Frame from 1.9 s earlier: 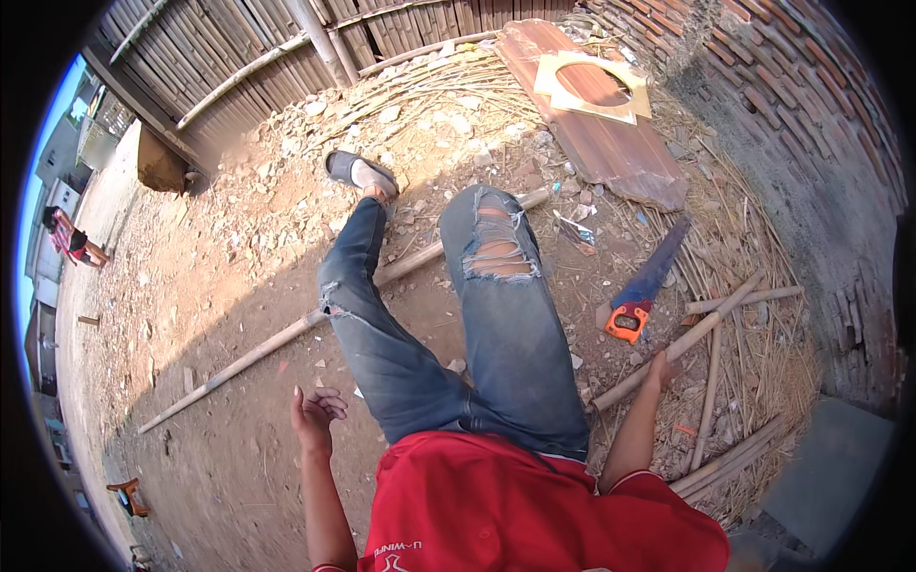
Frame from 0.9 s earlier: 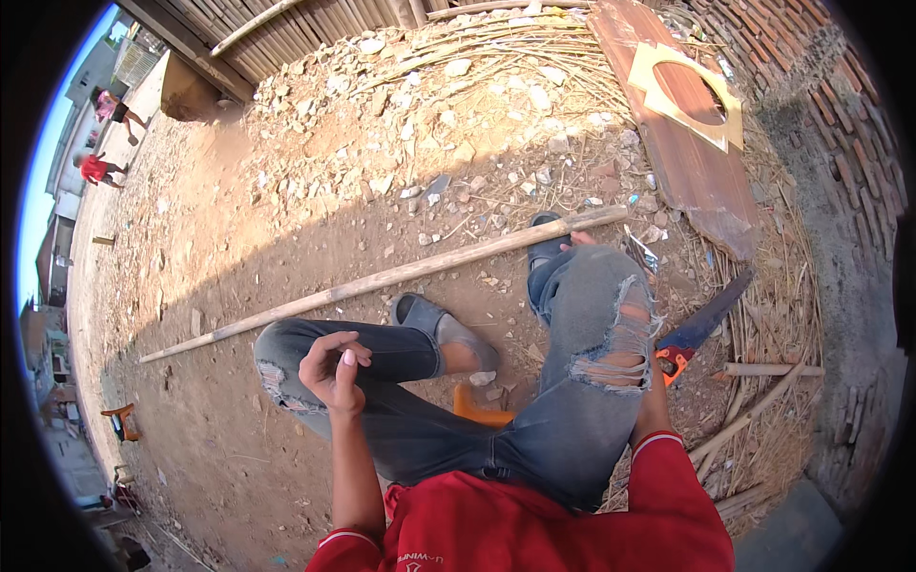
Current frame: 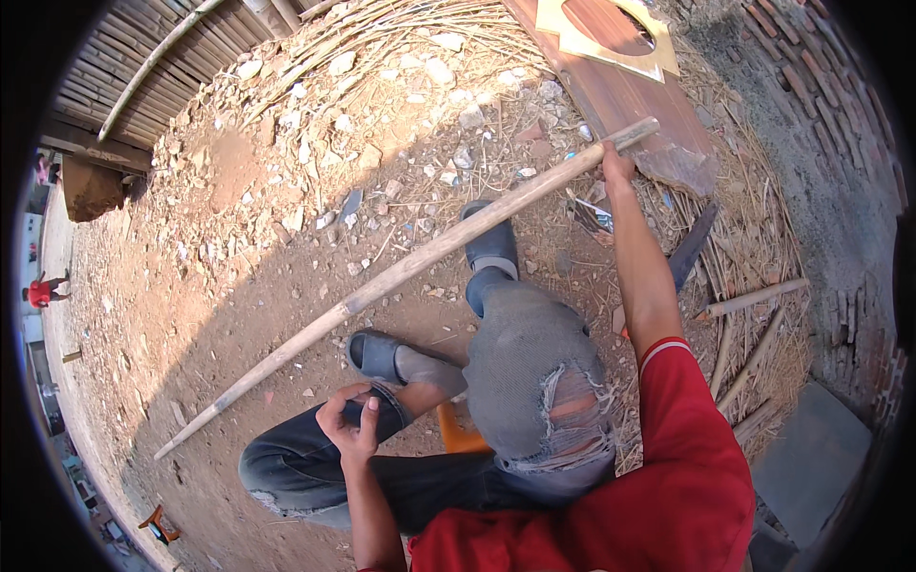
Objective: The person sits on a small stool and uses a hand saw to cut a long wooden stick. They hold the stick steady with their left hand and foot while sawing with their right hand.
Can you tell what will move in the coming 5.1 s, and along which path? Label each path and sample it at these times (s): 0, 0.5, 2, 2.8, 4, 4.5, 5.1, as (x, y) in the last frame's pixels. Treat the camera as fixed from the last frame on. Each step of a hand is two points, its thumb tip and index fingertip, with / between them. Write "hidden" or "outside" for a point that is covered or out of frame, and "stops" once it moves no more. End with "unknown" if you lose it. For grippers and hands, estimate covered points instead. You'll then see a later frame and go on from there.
long wooden stick: (401, 270) (429, 300) (429, 300) (429, 300) (404, 276) (405, 276) (385, 287)
short wooden stick: (750, 365) (750, 365) (660, 262) (507, 230) (561, 237) (559, 212) (613, 240)
left hand: (372, 399)/(366, 391) (392, 399)/(384, 389) (300, 443)/(290, 437) (340, 406)/(331, 397) (384, 296)/(378, 277) (380, 300)/(375, 278) (399, 288)/(386, 271)
right hand: (601, 145)/(606, 155) (703, 358)/(724, 364) (527, 271)/(532, 267) (450, 271)/(456, 268) (463, 303)/(467, 302) (447, 266)/(453, 266) (569, 294)/(574, 290)

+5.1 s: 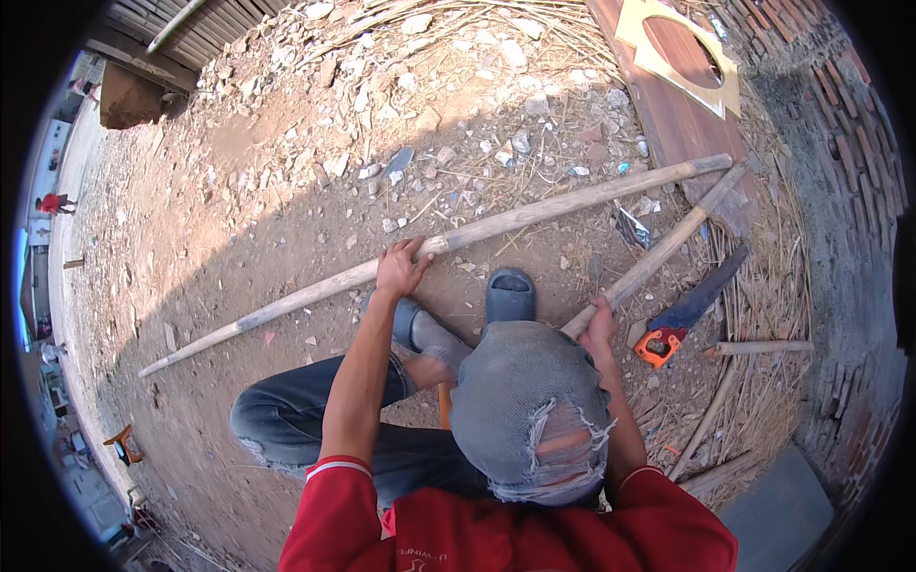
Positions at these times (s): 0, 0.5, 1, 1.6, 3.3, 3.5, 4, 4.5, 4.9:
long wooden stick: (421, 252) (442, 253) (460, 249) (459, 250) (452, 246) (457, 248) (471, 245) stops
short wooden stick: (658, 255) (734, 374) (726, 420) stops
hand saw with orange handle: (687, 310) (687, 310) (681, 306) (713, 304) (572, 296) (560, 298) (573, 264) (581, 248) (575, 260)
left hand: (432, 257)/(421, 237) (494, 245)/(479, 226) (512, 236)/(494, 225) (513, 236)/(496, 228) (446, 263)/(436, 247) (483, 255)/(473, 234) (522, 240)/(509, 225) (516, 240)/(505, 226) (513, 238)/(506, 230)
right hand: (594, 299)/(598, 297) (661, 438)/(676, 447) (644, 345)/(640, 349) (688, 350)/(691, 347) (556, 342)/(559, 336) (551, 343)/(553, 338) (569, 331)/(572, 336) (563, 333)/(568, 338) (571, 338)/(573, 342)

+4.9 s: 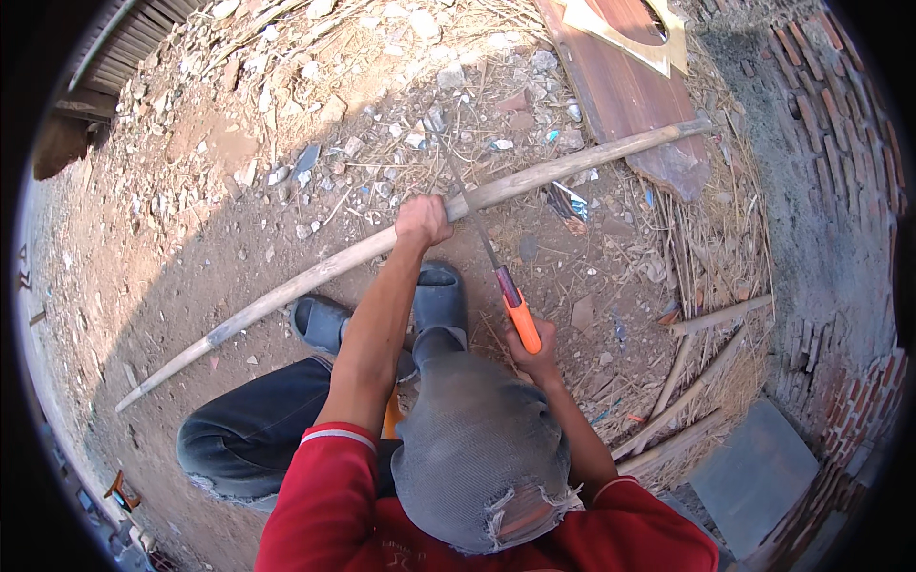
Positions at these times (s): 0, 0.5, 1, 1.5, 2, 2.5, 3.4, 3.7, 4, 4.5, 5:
long wooden stick: (401, 232) (400, 234) (395, 238) (395, 241) (398, 241) (399, 231) (340, 247) (358, 239) (372, 234) stops
hand saw with orange handle: (495, 265) (501, 282) (485, 244) (477, 271) (492, 253) (486, 224) (477, 224) (483, 222) (484, 235) (512, 308) (507, 294)
left hand: (442, 224)/(435, 214) (444, 224)/(436, 213) (439, 219)/(434, 218) (439, 227)/(434, 222) (440, 223)/(433, 220) (433, 220)/(424, 214) (400, 235)/(391, 216) (418, 224)/(408, 211) (414, 224)/(404, 212) (400, 219)/(396, 214) (399, 223)/(395, 216)
right hand: (510, 332)/(514, 336) (518, 354)/(523, 360) (501, 315)/(508, 323) (492, 341)/(498, 346) (514, 320)/(516, 324) (517, 316)/(515, 312) (501, 285)/(505, 282) (506, 290)/(510, 286) (505, 303)/(508, 307) (532, 382)/(538, 387) (531, 383)/(537, 386)

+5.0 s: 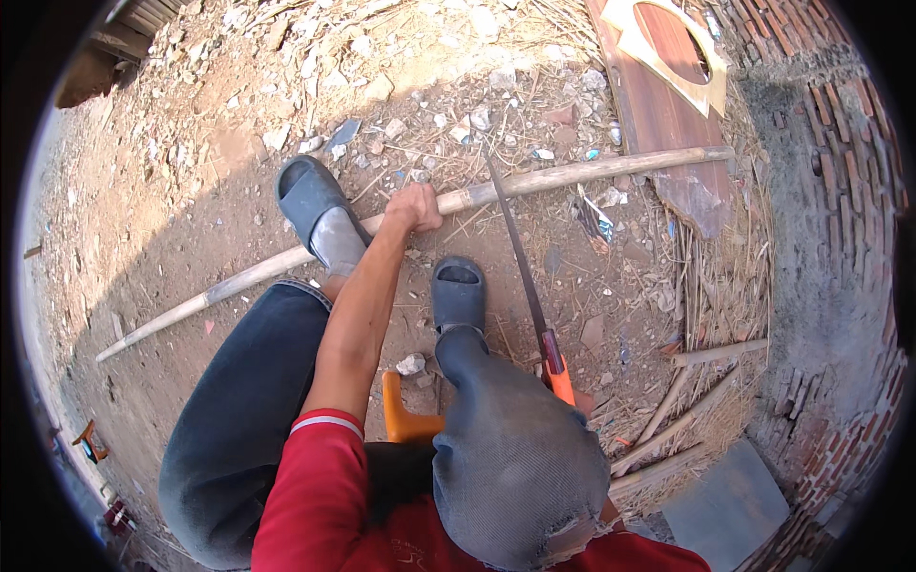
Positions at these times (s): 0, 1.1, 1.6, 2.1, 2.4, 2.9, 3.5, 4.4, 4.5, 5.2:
long wooden stick: (402, 216) (406, 210) (404, 212) (409, 206) (407, 209) (406, 206) stops
hand saw with orange handle: (532, 300) (539, 329) (527, 275) (528, 198) (618, 205) (522, 257) (497, 225) (535, 295) (543, 314) (514, 236)
left hand: (429, 213)/(425, 205) (428, 206)/(423, 202) (429, 206)/(424, 200) (431, 204)/(424, 196) (444, 213)/(433, 190) (432, 205)/(430, 195) (428, 192)/(423, 188) (434, 191)/(434, 189) stops
right hand: (544, 392)/(548, 395) (544, 400)/(547, 403) (537, 361)/(538, 363) (553, 261)/(557, 274) (580, 295)/(584, 307) (525, 332)/(534, 344) (507, 312)/(514, 321) (550, 375)/(550, 379) (560, 386)/(559, 391) (537, 305)/(538, 309)

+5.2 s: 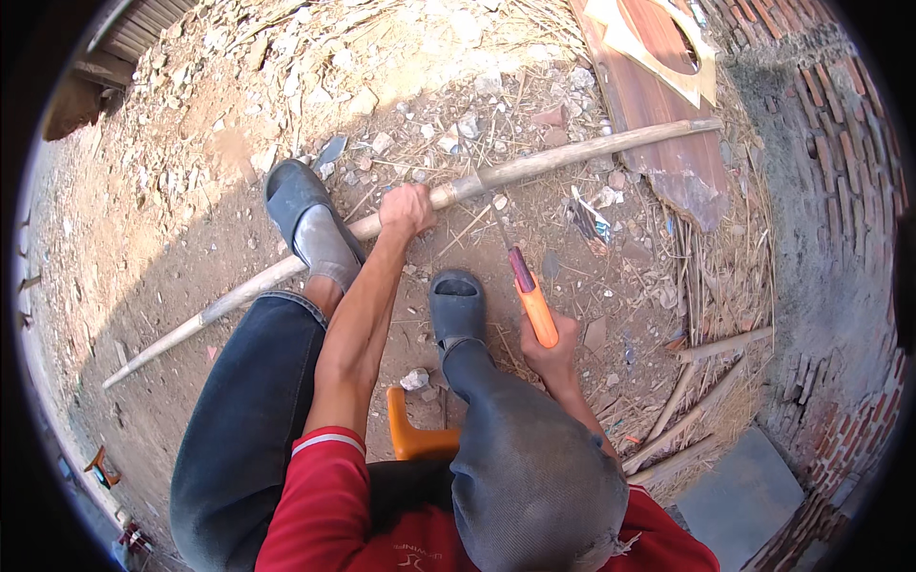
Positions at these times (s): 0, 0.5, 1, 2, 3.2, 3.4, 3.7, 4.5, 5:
hand saw with orange handle: (508, 247) (509, 217) (499, 222) (518, 278) (495, 208) (498, 199) (515, 160) (531, 307) (508, 244)
right hand: (535, 317)/(536, 320) (533, 299)/(532, 298) (509, 294)/(511, 301) (543, 361)/(547, 351) (510, 280)/(517, 273) (514, 259)/(523, 256) (540, 242)/(544, 235) (541, 376)/(544, 377) (526, 335)/(528, 333)

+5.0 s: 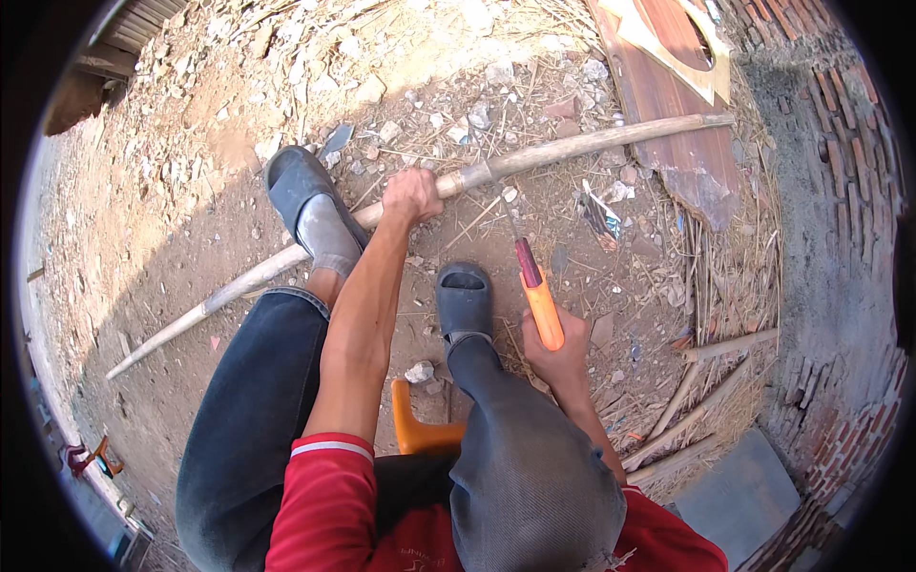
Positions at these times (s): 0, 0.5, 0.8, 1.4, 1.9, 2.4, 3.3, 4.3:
hand saw with orange handle: (517, 236) (513, 211) (514, 213) (541, 102) (528, 219) (522, 239) (498, 177) (507, 195)
right hand: (533, 330)/(536, 329) (523, 293)/(526, 293) (532, 288)/(532, 289) (577, 172)/(579, 162) (547, 298)/(547, 301) (539, 321)/(539, 322) (526, 269)/(531, 273) (524, 268)/(521, 263)

